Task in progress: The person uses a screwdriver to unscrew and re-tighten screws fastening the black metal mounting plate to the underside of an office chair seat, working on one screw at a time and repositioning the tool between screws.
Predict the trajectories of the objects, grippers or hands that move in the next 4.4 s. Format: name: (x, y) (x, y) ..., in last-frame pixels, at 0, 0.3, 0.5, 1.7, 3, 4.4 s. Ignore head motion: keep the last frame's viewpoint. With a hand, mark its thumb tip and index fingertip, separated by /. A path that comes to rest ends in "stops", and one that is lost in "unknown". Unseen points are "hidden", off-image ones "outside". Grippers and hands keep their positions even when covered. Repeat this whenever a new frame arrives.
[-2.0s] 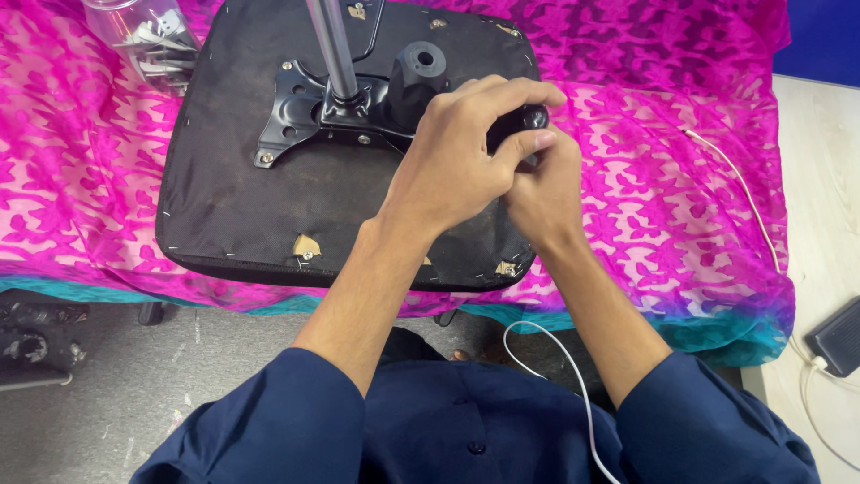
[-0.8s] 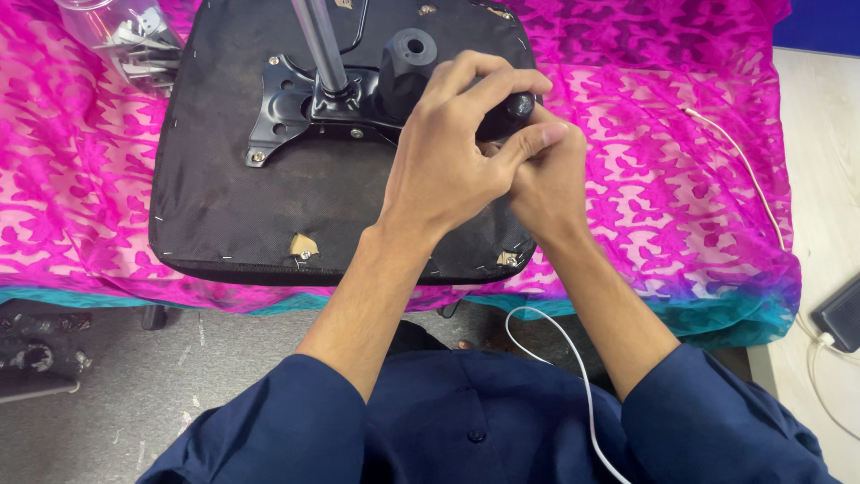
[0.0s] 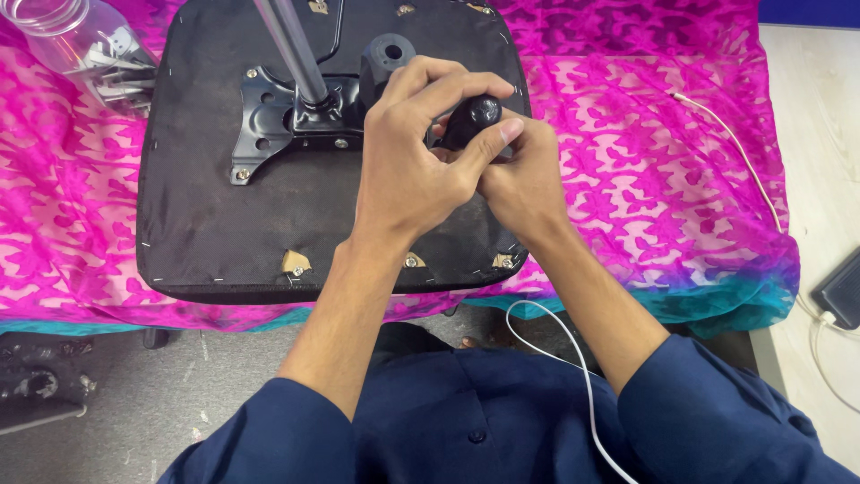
black-handled screwdriver: (473, 122) (489, 118) (506, 126) (467, 86) (469, 103) (443, 132)
left hand: (516, 129)/(502, 88) (522, 133)/(509, 72) (535, 138)/(531, 91) (513, 88)/(492, 40) (506, 114)/(496, 74) (496, 152)/(468, 96)
right hand: (449, 148)/(447, 126) (448, 151)/(460, 131) (455, 153)/(472, 130) (454, 130)/(439, 105) (453, 137)/(447, 114) (421, 150)/(425, 124)

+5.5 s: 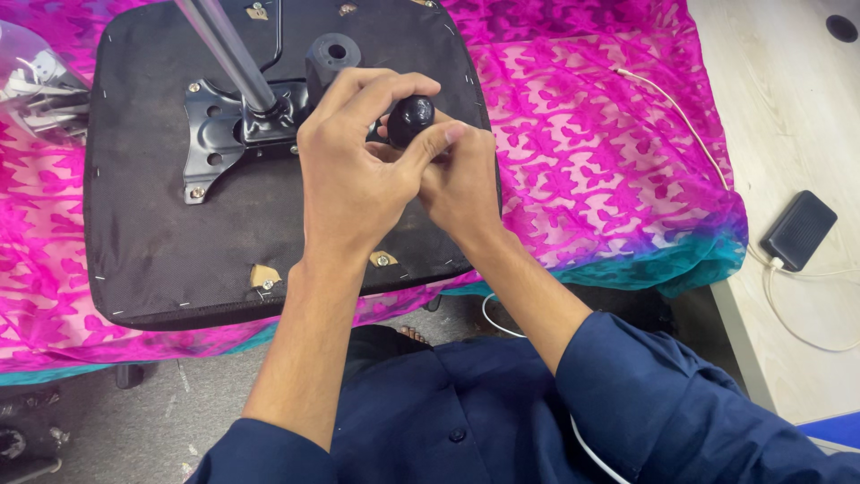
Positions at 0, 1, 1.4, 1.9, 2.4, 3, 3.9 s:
black-handled screwdriver: (410, 121) (386, 98) (393, 101) (419, 109) (430, 113) (432, 122) (414, 98)
left hand: (460, 129)/(431, 81) (419, 106)/(397, 60) (425, 108)/(413, 67) (452, 123)/(441, 73) (462, 127)/(452, 79) (462, 133)/(449, 85) (450, 104)/(428, 42)
right hand: (379, 143)/(392, 121) (375, 138)/(378, 120) (380, 137)/(381, 120) (403, 138)/(404, 128) (395, 138)/(409, 131) (399, 141)/(420, 145) (406, 136)/(395, 115)

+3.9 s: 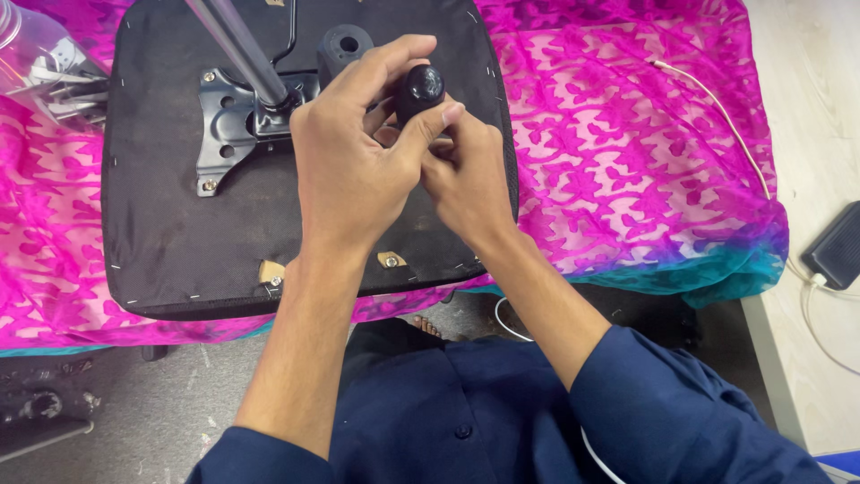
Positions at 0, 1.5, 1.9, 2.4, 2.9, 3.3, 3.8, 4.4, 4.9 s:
black-handled screwdriver: (418, 94) (376, 83) (381, 90) (392, 139) (388, 134) (365, 124) (341, 116) (334, 120) (319, 116)
left hand: (454, 104)/(430, 36) (408, 84)/(393, 39) (403, 92)/(394, 49) (426, 144)/(413, 97) (417, 142)/(402, 95) (387, 132)/(374, 88) (360, 112)/(347, 82) (361, 113)/(313, 59) (339, 102)/(285, 83)
right hand: (410, 133)/(400, 111) (380, 127)/(371, 109) (376, 130)/(371, 111) (397, 157)/(387, 149) (384, 154)/(379, 147) (373, 158)/(364, 141) (348, 152)/(351, 137) (342, 154)/(334, 129) (346, 166)/(344, 146)

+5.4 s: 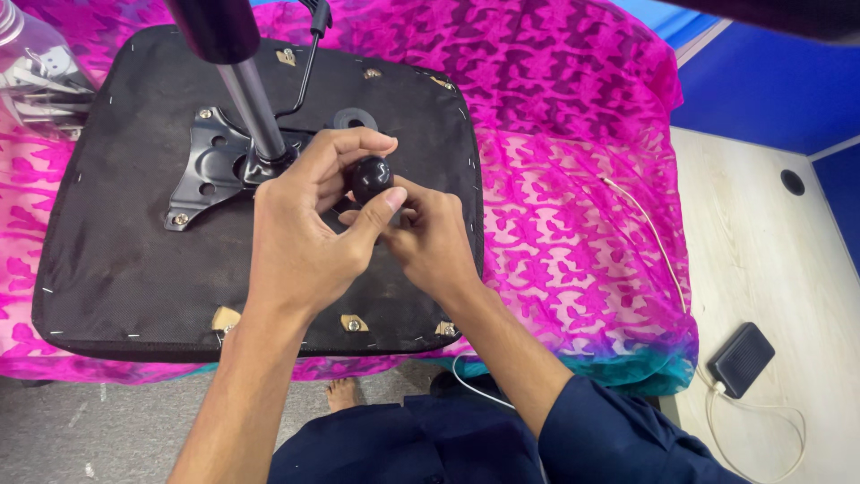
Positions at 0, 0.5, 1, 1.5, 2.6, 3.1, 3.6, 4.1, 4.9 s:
black-handled screwdriver: (371, 181) (367, 188) (377, 190) (431, 206) (398, 216) (402, 213) (395, 201) (431, 190) (390, 167)
left hand: (398, 194)/(383, 146) (403, 201)/(368, 138) (404, 206)/(382, 162) (450, 226)/(463, 186) (417, 228)/(428, 190) (433, 237)/(427, 167) (441, 224)/(430, 169) (454, 198)/(459, 158) (423, 172)/(395, 122)
right hand: (362, 215)/(357, 196) (366, 225)/(355, 200) (369, 220)/(362, 201) (413, 223)/(401, 206) (390, 235)/(380, 205) (388, 227)/(396, 191) (392, 228)/(396, 208) (394, 215)/(410, 178) (386, 196)/(378, 170)

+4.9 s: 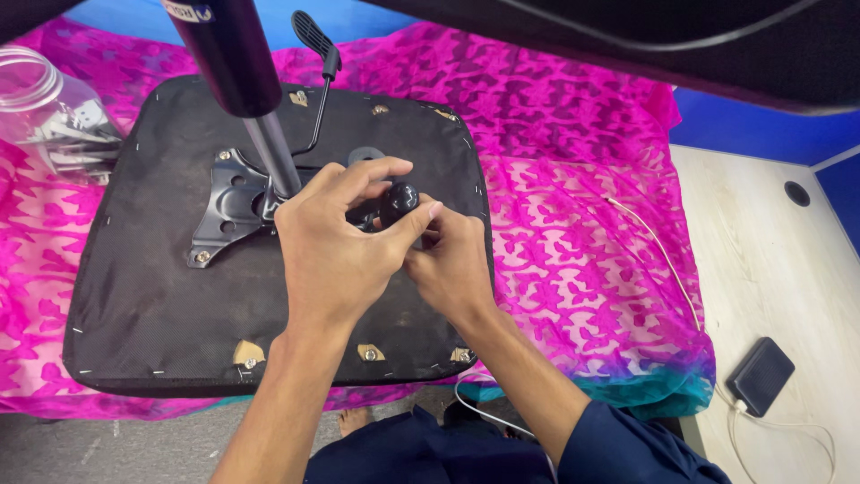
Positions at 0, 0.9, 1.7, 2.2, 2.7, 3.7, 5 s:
black-handled screwdriver: (398, 204) (431, 225) (486, 251) (469, 253) (416, 236) (389, 213) (453, 245)
left hand: (430, 209)/(403, 164) (459, 234)/(451, 190) (513, 259)/(508, 223) (496, 271)/(502, 228) (441, 252)/(440, 196) (420, 221)/(403, 180) (466, 267)/(490, 233)
right hand: (393, 231)/(385, 206) (424, 232)/(413, 233) (446, 262)/(447, 257) (434, 267)/(441, 270) (399, 258)/(402, 225) (393, 238)/(385, 208) (424, 257)/(428, 227)

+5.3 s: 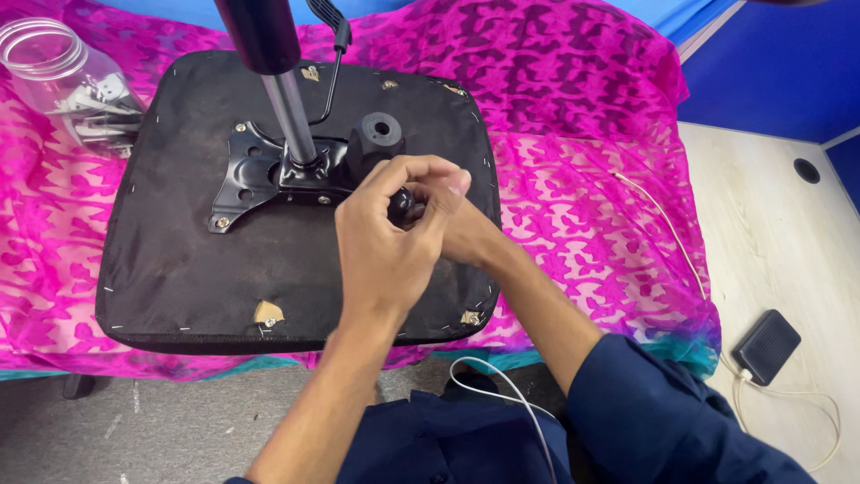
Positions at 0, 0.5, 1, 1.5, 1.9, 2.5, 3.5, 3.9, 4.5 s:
black-handled screwdriver: (400, 206) (401, 195) (384, 201) (367, 207) (342, 239) (375, 228) (408, 224) (428, 243) (395, 245)
left hand: (460, 182)/(447, 171) (442, 146)/(425, 204) (518, 237)/(479, 250) (359, 125)/(364, 159) (245, 149)/(338, 201) (413, 224)/(388, 172) (445, 231)/(429, 179) (484, 264)/(467, 217) (447, 240)/(433, 224)
right hand: (392, 226)/(384, 204) (365, 231)/(366, 217) (407, 203)/(415, 189) (384, 229)/(381, 218) (382, 284)/(389, 284) (386, 315)/(372, 297) (398, 306)/(391, 294) (400, 294)/(406, 274) (393, 301)/(401, 297)

